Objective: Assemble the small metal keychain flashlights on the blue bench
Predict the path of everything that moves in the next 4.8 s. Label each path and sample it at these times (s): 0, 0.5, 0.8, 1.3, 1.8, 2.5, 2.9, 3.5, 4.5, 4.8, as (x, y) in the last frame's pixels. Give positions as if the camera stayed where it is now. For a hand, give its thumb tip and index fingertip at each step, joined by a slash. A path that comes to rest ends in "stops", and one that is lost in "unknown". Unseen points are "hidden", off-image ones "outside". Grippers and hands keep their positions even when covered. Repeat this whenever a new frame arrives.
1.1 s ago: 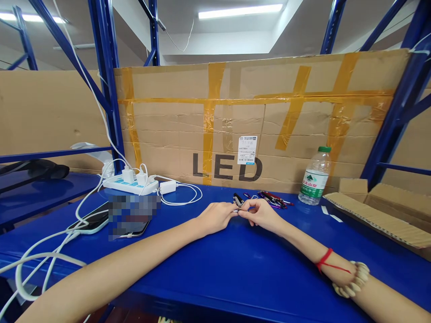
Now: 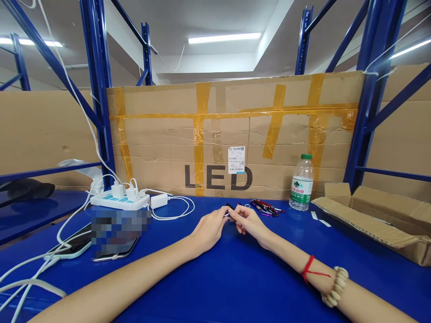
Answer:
right hand: (228, 210)/(235, 218) (227, 210)/(234, 219) (226, 211)/(234, 219) (227, 211)/(234, 219) (227, 212)/(234, 219) (226, 211)/(234, 219) (227, 211)/(233, 220) (226, 211)/(233, 220) (227, 212)/(231, 218) (228, 215)/(226, 214)

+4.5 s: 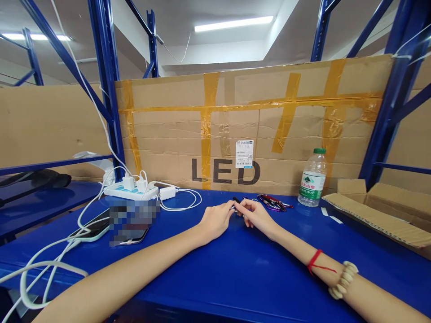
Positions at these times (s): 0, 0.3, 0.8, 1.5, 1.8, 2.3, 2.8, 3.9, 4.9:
thin silver-tipped rod: hidden hidden hidden hidden hidden hidden hidden (247, 209) (231, 216)
left hand: (234, 210)/(236, 208) (233, 209)/(236, 209) (237, 214)/(240, 216) (235, 211)/(239, 210) (235, 212)/(237, 211) (234, 212)/(233, 209) (234, 212)/(231, 210) (235, 214)/(238, 216) (229, 204)/(232, 204)
right hand: (235, 204)/(239, 211) (236, 208)/(234, 207) (238, 213)/(239, 213) (236, 209)/(238, 214) (236, 208)/(239, 215) (244, 200)/(246, 205) (241, 214)/(236, 201) (245, 211)/(246, 210) (236, 217)/(229, 208)

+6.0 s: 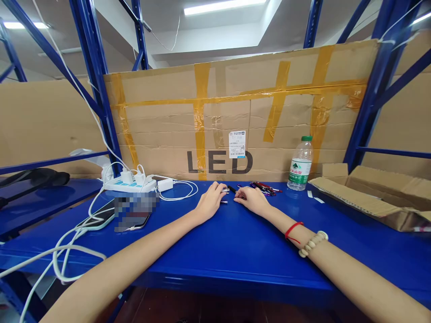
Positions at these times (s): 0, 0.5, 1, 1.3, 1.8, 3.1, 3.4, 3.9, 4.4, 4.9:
left hand: (225, 192)/(228, 189) (227, 196)/(228, 194) (222, 193)/(221, 195) (221, 197)/(225, 196) (222, 196)/(224, 198) (222, 191)/(222, 195) stops
right hand: (235, 199)/(236, 199) (235, 193)/(233, 193) (228, 190)/(225, 189) (223, 196)/(221, 196) (224, 196)/(222, 196) (225, 193)/(224, 191) (226, 191)/(225, 190) (226, 193)/(224, 193) stops

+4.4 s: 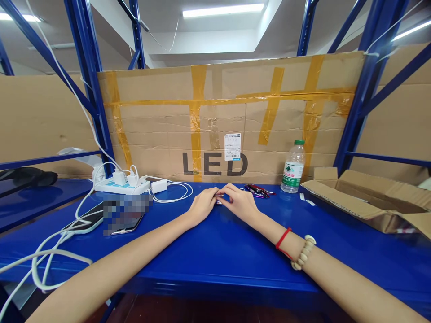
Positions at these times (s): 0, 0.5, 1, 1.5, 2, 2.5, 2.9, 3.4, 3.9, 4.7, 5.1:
left hand: (216, 196)/(220, 198) (215, 195)/(218, 197) (218, 192)/(216, 194) (226, 201)/(222, 201) (226, 201)/(221, 202) (225, 198)/(219, 201) (225, 200)/(217, 203) (221, 199)/(218, 202) (224, 199)/(215, 204) stops
right hand: (220, 197)/(219, 195) (221, 198)/(217, 196) (232, 194)/(224, 189) (226, 203)/(220, 198) (228, 201)/(225, 200) (228, 200)/(228, 202) (228, 197)/(228, 199) (222, 193)/(220, 196) (235, 184)/(232, 187) (222, 202)/(218, 192) (225, 199)/(222, 200)

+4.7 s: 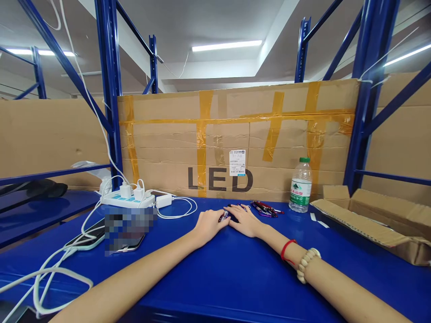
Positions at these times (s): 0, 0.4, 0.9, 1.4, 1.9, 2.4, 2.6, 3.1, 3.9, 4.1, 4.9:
right hand: (228, 220)/(223, 209) (231, 217)/(228, 218) (231, 218)/(236, 221) (230, 219)/(233, 220) (231, 206)/(230, 207) (227, 209)/(226, 212) (225, 211)/(226, 215) (245, 207)/(246, 211) (237, 220)/(235, 218) (236, 221)/(232, 219) (235, 224)/(227, 220)

